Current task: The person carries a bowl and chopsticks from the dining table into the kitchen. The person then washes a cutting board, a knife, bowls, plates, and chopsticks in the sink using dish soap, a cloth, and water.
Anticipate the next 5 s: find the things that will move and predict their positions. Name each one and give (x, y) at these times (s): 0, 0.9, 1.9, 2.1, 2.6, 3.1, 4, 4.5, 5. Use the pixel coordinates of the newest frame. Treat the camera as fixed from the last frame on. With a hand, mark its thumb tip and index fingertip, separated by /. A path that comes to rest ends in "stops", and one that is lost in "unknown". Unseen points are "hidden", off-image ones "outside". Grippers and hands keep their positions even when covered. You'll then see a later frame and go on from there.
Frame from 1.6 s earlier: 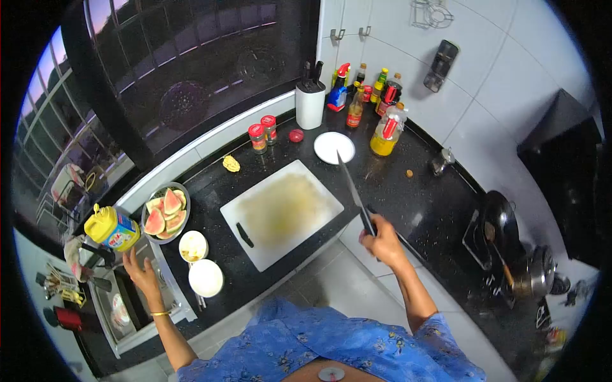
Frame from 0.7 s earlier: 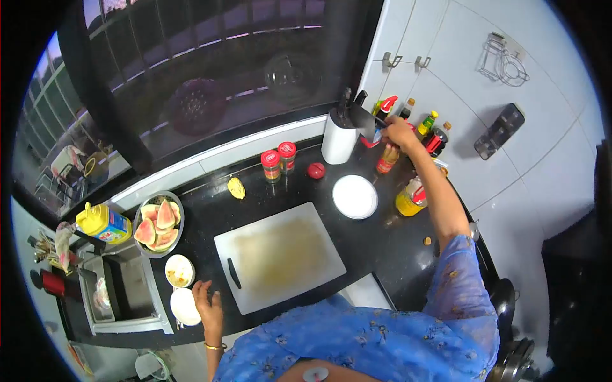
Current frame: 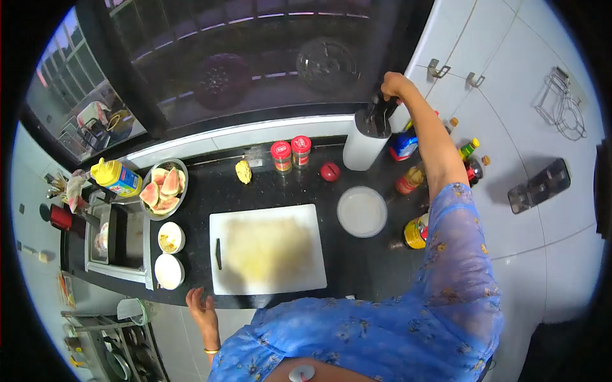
black-handled kitchen knife: (382, 105) (396, 104) (396, 104) (396, 104) (396, 104) (396, 104) hidden hidden hidden
plain white plate: (362, 211) (362, 211) (366, 188) (366, 186) (367, 186) (343, 194) (231, 256) (239, 256) (152, 296)
left hand: (212, 300)/(204, 290) (233, 290)/(226, 279) (225, 289)/(212, 282) (225, 288)/(213, 281) (230, 287)/(213, 281) (230, 287)/(213, 281) (203, 311)/(201, 305) (200, 307)/(200, 303) (165, 319)/(166, 310)
right hand: (388, 98)/(391, 94) (400, 84)/(398, 76) (368, 211)/(361, 211) (345, 235)/(341, 237) (373, 204)/(367, 207) (358, 217)/(354, 219) (258, 273)/(256, 276) (266, 271)/(265, 271) (179, 297)/(181, 299)

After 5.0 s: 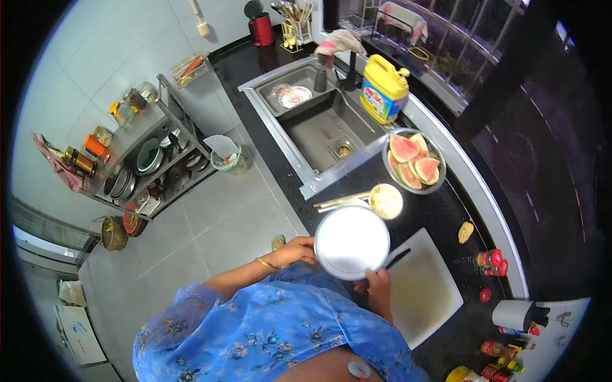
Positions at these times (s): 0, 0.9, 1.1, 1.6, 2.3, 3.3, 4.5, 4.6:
plain white plate: (352, 243) (213, 112) (206, 97) (190, 90) (158, 94) (246, 68) (255, 66) (256, 70)
clear plastic scrap: (280, 93) (280, 93) (278, 91) (284, 85) (202, 125) (214, 104) hidden hidden
left hand: (317, 257)/(326, 251) (199, 130)/(203, 129) (193, 115)/(196, 114) (178, 106)/(181, 106) (148, 108)/(151, 107) (233, 75)/(234, 75) (245, 75)/(247, 77) (243, 79)/(245, 82)
right hand: (370, 271)/(364, 270) (247, 105)/(246, 114) (272, 86)/(273, 88) (282, 76)/(283, 76) (205, 120)/(208, 120) (316, 64)/(329, 62) (319, 81)/(328, 73) (317, 88)/(328, 81)

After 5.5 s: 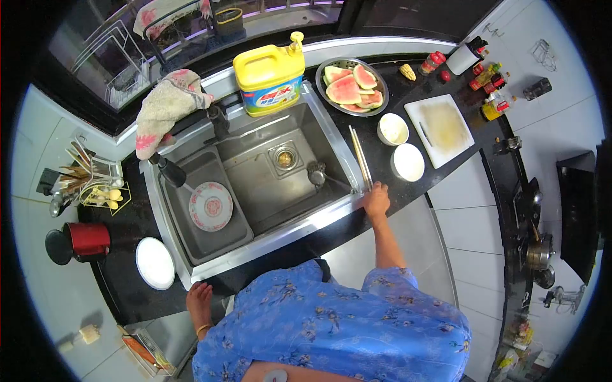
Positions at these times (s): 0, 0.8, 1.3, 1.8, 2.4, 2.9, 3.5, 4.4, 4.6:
red-patterned plate: (210, 206) (210, 206) (210, 206) (210, 206) (204, 211) (154, 257) (141, 267) stops
bunch of chopsticks: (361, 159) (362, 159) (289, 168) (184, 246) (169, 266) (133, 281) (167, 252) (181, 206) (181, 206)
left hand: (200, 288)/(199, 283) (205, 298)/(204, 292) (202, 291)/(203, 286) (191, 244)/(200, 248) (176, 263)/(184, 264) (147, 286)/(153, 282) (178, 252)/(182, 249) (212, 242)/(197, 232) (212, 251)/(199, 242)
right hand: (372, 193)/(376, 189) (365, 176)/(372, 172) (304, 190)/(305, 191) (211, 242)/(212, 243) (221, 222)/(221, 222) (178, 253)/(178, 253) (187, 241)/(191, 241) (202, 135)/(207, 127) (184, 108)/(189, 97)

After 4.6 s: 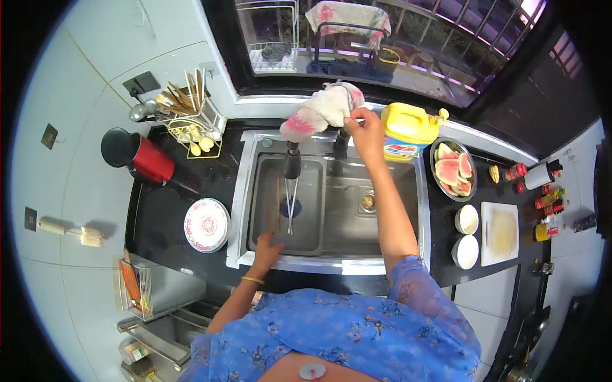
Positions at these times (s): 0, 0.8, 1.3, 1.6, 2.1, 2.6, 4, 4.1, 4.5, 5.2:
white and pink dishcloth: (323, 110) (273, 231) (290, 220) stops
yellow dish soap jug: (409, 131) (409, 131) (409, 131) (409, 131) (409, 131) (409, 131) (399, 137) (404, 149) (365, 240) (309, 252)
left hand: (281, 246)/(272, 233) (268, 231)/(275, 226) (280, 237)/(270, 229) (252, 213)/(252, 206) (132, 163)/(135, 136) unknown
right hand: (350, 121)/(357, 115) (295, 231)/(296, 230) (319, 230)/(320, 219) (309, 248)/(309, 241) (323, 262)/(325, 257) (312, 283)/(314, 276) (409, 123)/(409, 119) (416, 145)/(415, 140) (385, 245)/(380, 241) (340, 277)/(333, 265)

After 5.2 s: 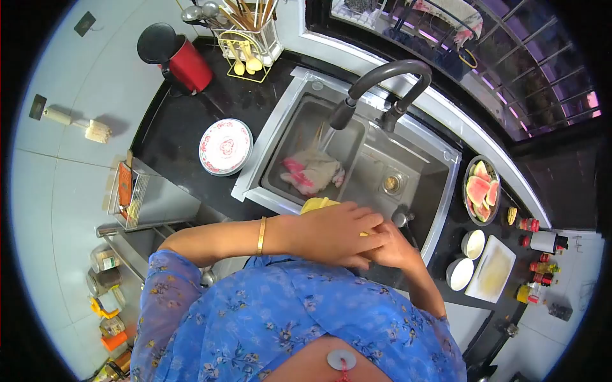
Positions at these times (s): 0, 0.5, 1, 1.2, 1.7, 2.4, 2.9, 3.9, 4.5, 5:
bunch of chopsticks: (322, 138) (322, 138) (322, 138) (322, 138) (322, 138) (322, 138) (322, 138) (322, 138) (313, 151) (305, 162)
white and pink dishcloth: (312, 172) (312, 172) (312, 172) (312, 172) (312, 172) (308, 171) (340, 165) (334, 164) stops
yellow dish soap jug: (325, 210) (326, 209) (410, 185) (445, 157) (460, 140) stops
left hand: (360, 268)/(387, 238) (364, 256)/(389, 214) (342, 230)/(357, 198) (331, 220)/(342, 192) (320, 206)/(327, 187) (284, 220)/(286, 202) (292, 194)/(295, 181) (300, 215)/(304, 203) (301, 213)/(302, 201) (307, 180)/(299, 173)
right hand: (356, 249)/(353, 233) (356, 243)/(354, 226) (451, 185)/(444, 180) (476, 152)/(470, 146) (481, 133)/(479, 130) (322, 181)/(321, 173) (352, 159)/(354, 156) (404, 223)/(402, 218) (458, 274)/(452, 266) (403, 212)/(398, 207)

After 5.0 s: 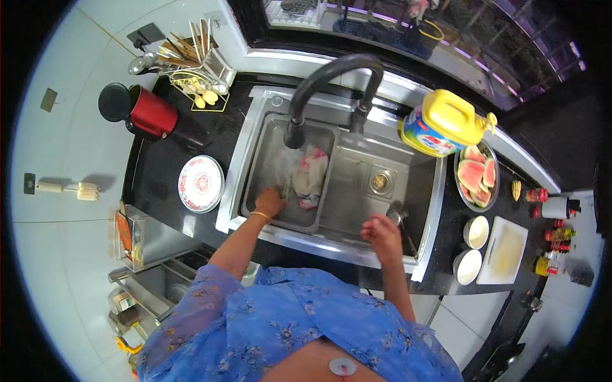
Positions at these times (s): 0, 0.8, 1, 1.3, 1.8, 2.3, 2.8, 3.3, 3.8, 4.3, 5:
bunch of chopsticks: (281, 181) (273, 164) (264, 171) (264, 175) (271, 193) (263, 178) (280, 195) (285, 196) (320, 182) (304, 171) (294, 196)
white and pink dishcloth: (310, 177) (301, 172) (296, 167) (295, 184) (282, 169) (295, 179) (286, 173) (286, 164) (297, 169) (289, 178) (283, 152)
left hand: (284, 200)/(276, 195) (275, 185)/(278, 186) (269, 190)/(271, 191) (271, 193)/(272, 194) (278, 210)/(278, 216) (269, 193)/(271, 201) (289, 205)/(288, 217) (279, 210)/(278, 222) (305, 166)/(300, 153) (285, 181)/(288, 176) (288, 160)/(284, 146)
right hand: (381, 221)/(376, 217) (295, 185)/(292, 167) (297, 180)/(293, 164) (292, 190)/(290, 181) (278, 174)/(278, 165) (293, 180)/(295, 174) (284, 172)/(293, 158) (298, 167)/(295, 173) (340, 206)/(341, 217) (312, 187)/(309, 194) (316, 222)/(317, 235)

